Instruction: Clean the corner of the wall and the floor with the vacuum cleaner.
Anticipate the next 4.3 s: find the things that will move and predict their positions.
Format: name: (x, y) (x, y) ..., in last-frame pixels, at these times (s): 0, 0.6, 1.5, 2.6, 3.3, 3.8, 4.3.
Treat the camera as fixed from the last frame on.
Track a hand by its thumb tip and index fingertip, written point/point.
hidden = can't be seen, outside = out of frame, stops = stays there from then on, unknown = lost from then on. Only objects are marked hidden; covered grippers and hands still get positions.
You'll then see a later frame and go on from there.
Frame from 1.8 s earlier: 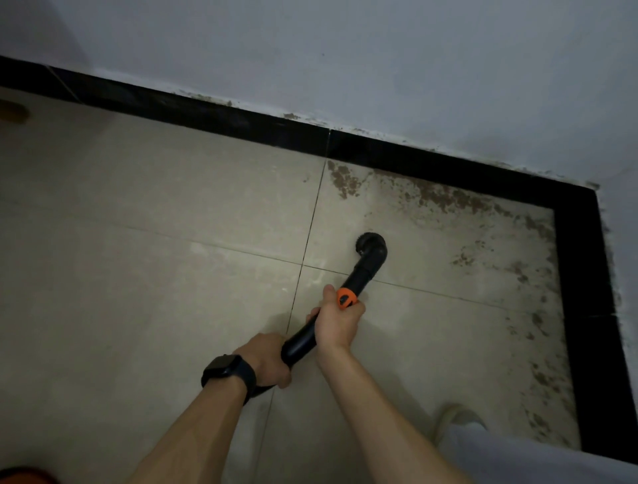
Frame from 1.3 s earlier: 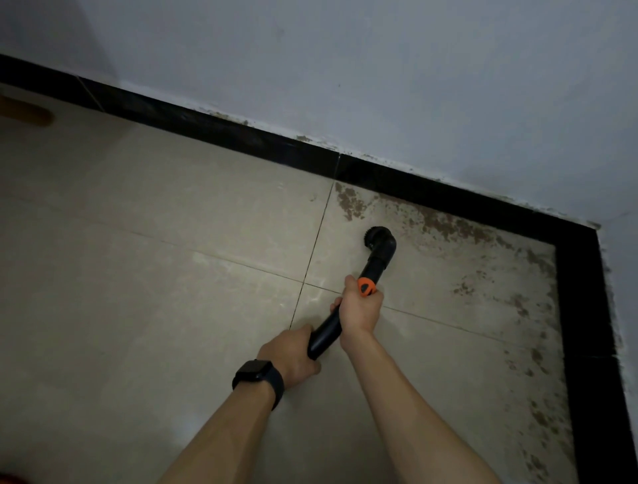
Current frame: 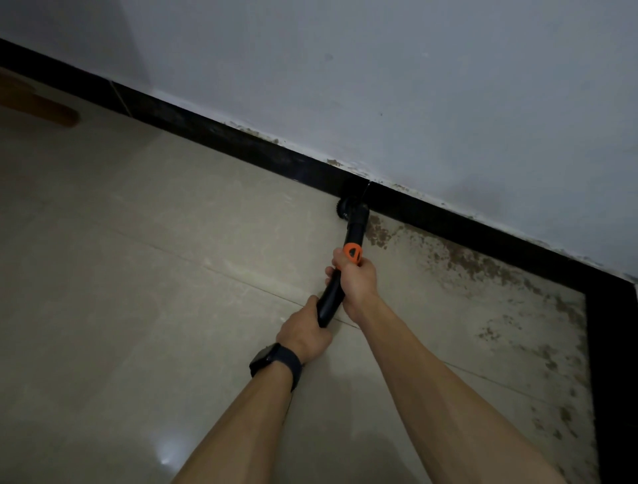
black vacuum hose wand with orange collar and round brush: (351, 255) (348, 318) (365, 277) (359, 314) (376, 300) (377, 282) (366, 263)
left hand: (322, 332)/(323, 315) (288, 388)/(299, 378) (333, 357)/(316, 334) (285, 382)/(290, 353) (316, 371)/(324, 323) (322, 355)/(327, 307) (319, 338)/(319, 294)
right hand: (335, 252)/(336, 257) (330, 311)/(331, 314) (350, 271)/(350, 277) (344, 304)/(346, 312) (362, 292)/(365, 299) (362, 276)/(366, 284) (351, 259)/(358, 266)

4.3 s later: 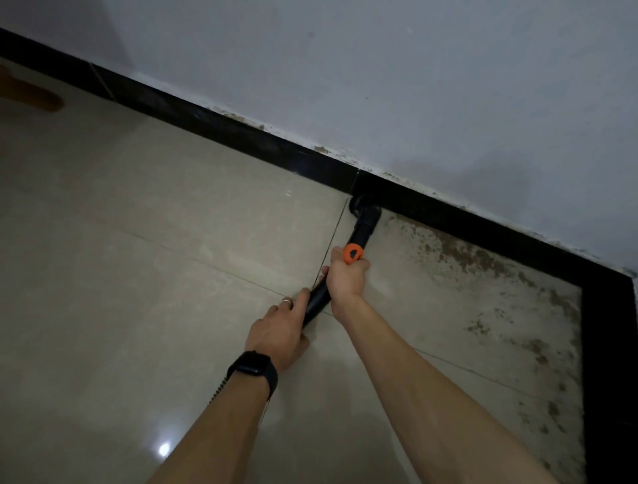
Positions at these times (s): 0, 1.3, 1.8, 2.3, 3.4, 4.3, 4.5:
black vacuum hose wand with orange collar and round brush: (352, 254) (389, 284) (397, 271) (367, 266) (406, 317) (407, 302) (410, 302)
left hand: (302, 330)/(304, 286) (338, 372)/(359, 306) (340, 348)/(367, 291) (305, 340)/(333, 285) (341, 395)/(372, 333) (350, 378)/(377, 316) (354, 376)/(383, 314)
right hand: (337, 250)/(344, 258) (374, 279)/(372, 284) (379, 265)/(376, 272) (349, 259)/(350, 269) (391, 307)/(389, 316) (384, 297)/(390, 305) (388, 294)/(387, 303)

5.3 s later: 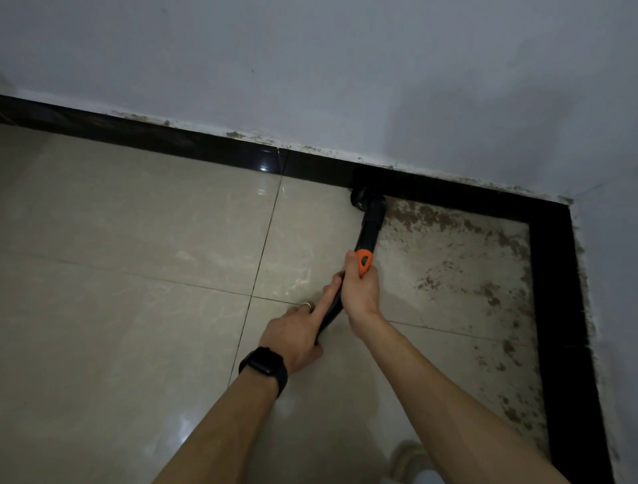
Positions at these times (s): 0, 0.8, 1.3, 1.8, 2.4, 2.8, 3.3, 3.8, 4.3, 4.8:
black vacuum hose wand with orange collar and round brush: (363, 262) (348, 298) (342, 310) (352, 314) (343, 279) (341, 266) (329, 276) (368, 308) (370, 284) (363, 268)
left hand: (317, 339)/(333, 274) (290, 364)/(303, 310) (276, 372)/(287, 338) (295, 366)/(304, 335) (295, 340)/(301, 302) (293, 328)/(297, 299) (270, 346)/(294, 295) (299, 384)/(342, 328) (321, 352)/(358, 303) (323, 334)/(352, 285)
right hand: (347, 248)/(342, 269) (325, 291)/(331, 301) (352, 278)/(343, 286) (370, 276)/(363, 286) (356, 243)/(353, 253) (350, 230)/(348, 239) (337, 242)/(334, 248) (378, 273)/(376, 280) (378, 248)/(376, 256) (371, 232)/(371, 240)

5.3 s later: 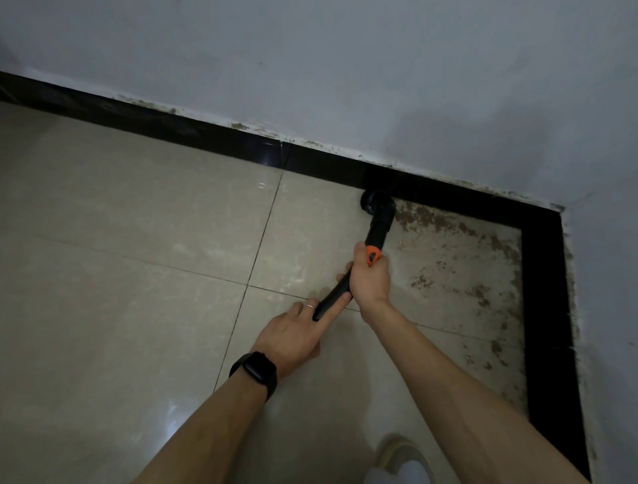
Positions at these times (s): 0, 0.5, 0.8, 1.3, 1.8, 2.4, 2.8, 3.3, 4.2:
black vacuum hose wand with orange collar and round brush: (372, 256) (398, 285) (377, 293) (393, 263) (378, 245) (372, 250) (395, 280) (402, 259) (385, 286)
left hand: (315, 328)/(346, 287) (315, 352)/(358, 319) (295, 364)/(333, 330) (331, 336)/(363, 297) (314, 314)/(345, 276) (282, 335)/(329, 285) (333, 350)/(363, 316) (339, 332)/(366, 291) (320, 344)/(353, 315)
right hand: (362, 244)/(360, 257) (385, 273)/(374, 288) (360, 281)/(355, 295) (375, 252)/(375, 266) (357, 237)/(357, 248) (353, 242)/(350, 252) (377, 274)/(375, 284) (383, 249)/(380, 262) (363, 277)/(363, 286)

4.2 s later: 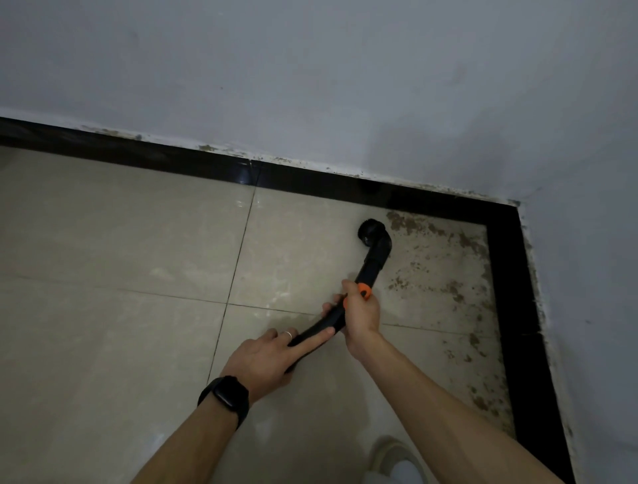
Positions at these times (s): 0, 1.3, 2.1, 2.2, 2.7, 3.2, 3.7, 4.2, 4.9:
black vacuum hose wand with orange collar and round brush: (362, 291) (380, 297) (392, 262) (390, 257) (324, 253) (385, 332) (336, 386) (371, 385) (281, 367)
left hand: (303, 355)/(332, 323) (318, 369)/(352, 328) (334, 331)/(365, 291) (329, 324)/(361, 285) (287, 346)/(290, 284) (330, 444)/(330, 426) outside outside/(315, 475) (210, 482)/(220, 463)
right hand: (341, 285)/(342, 294) (376, 272)/(380, 280) (387, 253)/(405, 247) (384, 248)/(403, 244) (309, 249)/(330, 243) (364, 323)/(378, 330) (318, 377)/(332, 379) (352, 372)/(365, 375) (267, 354)/(282, 361)

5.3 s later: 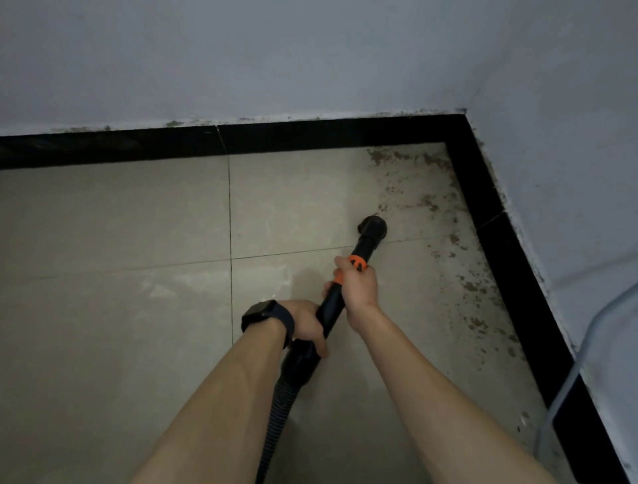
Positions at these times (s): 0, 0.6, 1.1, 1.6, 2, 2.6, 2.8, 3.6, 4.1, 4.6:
black vacuum hose wand with orange collar and round brush: (354, 266) (284, 296) (360, 256) (375, 236) (388, 204) (382, 181) (380, 179) (365, 250) (392, 256) (400, 236)
left hand: (327, 358)/(323, 338) (251, 388)/(252, 371) (338, 336)/(332, 319) (344, 298)/(335, 279) (357, 282)/(351, 230) (346, 246)/(353, 202) (341, 244)/(350, 202) (325, 330)/(331, 272) (345, 333)/(360, 275) (355, 304)/(374, 258)
right hand: (335, 262)/(343, 267) (268, 292)/(282, 289) (342, 252)/(350, 255) (361, 233)/(367, 240) (380, 200)/(379, 209) (368, 182)/(366, 190) (366, 180)/(363, 188) (343, 253)/(345, 257) (372, 256)/(374, 262) (380, 238)/(379, 242)

